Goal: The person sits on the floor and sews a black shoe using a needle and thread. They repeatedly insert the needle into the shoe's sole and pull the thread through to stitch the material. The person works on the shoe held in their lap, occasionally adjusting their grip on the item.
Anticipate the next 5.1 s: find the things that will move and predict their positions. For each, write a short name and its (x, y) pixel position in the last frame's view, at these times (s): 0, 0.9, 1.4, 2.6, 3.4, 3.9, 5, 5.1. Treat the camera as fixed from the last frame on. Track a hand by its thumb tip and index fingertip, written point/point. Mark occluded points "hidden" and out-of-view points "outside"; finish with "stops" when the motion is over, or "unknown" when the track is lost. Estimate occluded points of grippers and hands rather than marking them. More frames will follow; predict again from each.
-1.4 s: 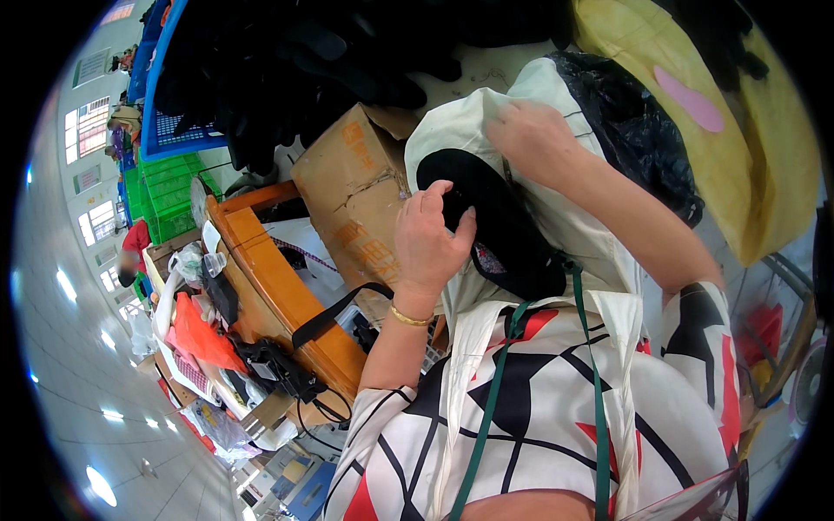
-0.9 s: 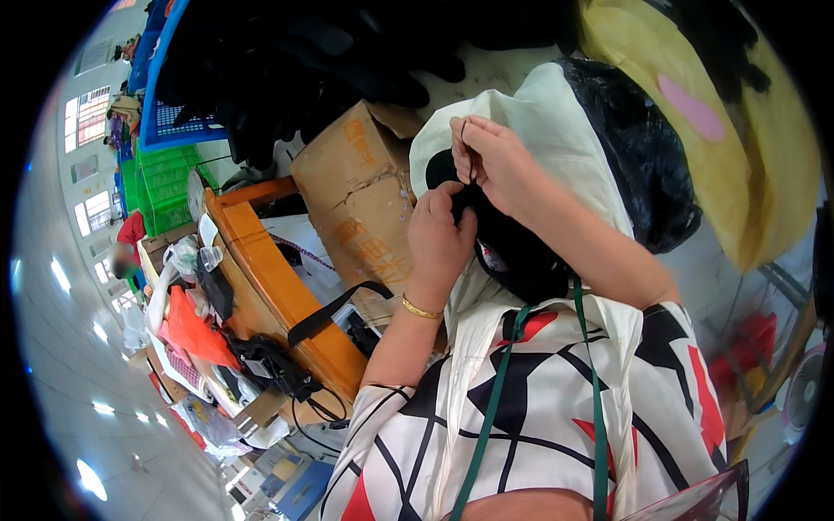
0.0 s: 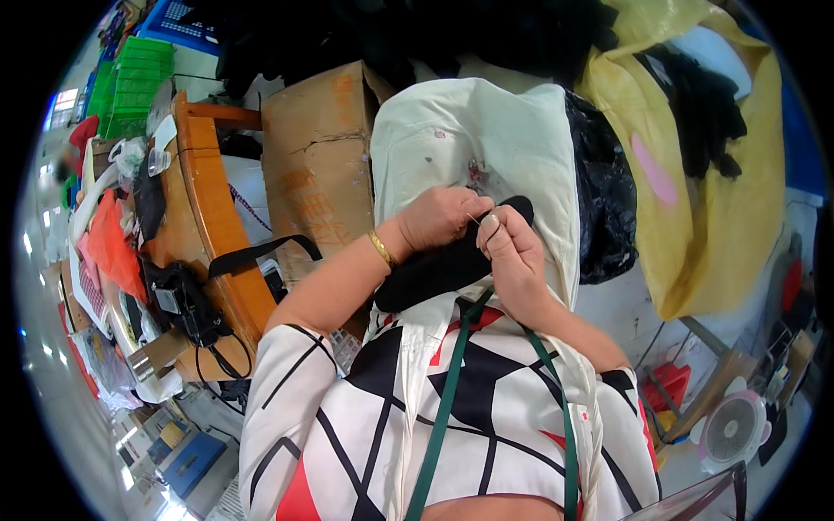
needle with black thread: (487, 227) (587, 243) (484, 220) (577, 222) (593, 227) (565, 217) (481, 219) (482, 219)
left hand: (475, 218)/(489, 204) (482, 237)/(472, 238) (479, 224)/(472, 231) (468, 219)/(466, 222) (480, 222)/(474, 209) (480, 209)/(474, 206) (475, 215)/(474, 219) (476, 217)/(475, 222)
right hand: (487, 224)/(484, 243) (635, 240)/(638, 230) (498, 221)/(498, 217) (705, 234)/(698, 237) (726, 248)/(721, 250) (667, 234)/(674, 221) (497, 218)/(497, 216) (491, 218)/(490, 215)

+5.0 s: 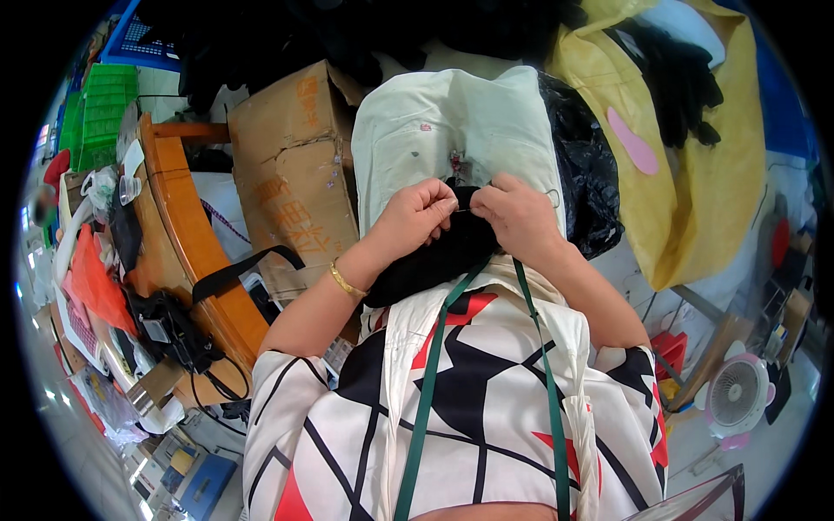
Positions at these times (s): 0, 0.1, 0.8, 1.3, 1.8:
needle with black thread: (464, 210) (465, 210) (583, 196) (622, 195) (647, 199)
left hand: (458, 206)/(456, 210) (459, 208)/(458, 213) (464, 214)/(459, 213) (469, 212)/(461, 212) (475, 211)/(468, 209)
right hand: (481, 207)/(480, 205) (475, 208)/(473, 205) (722, 203)/(716, 206) (780, 217)/(776, 210) unknown

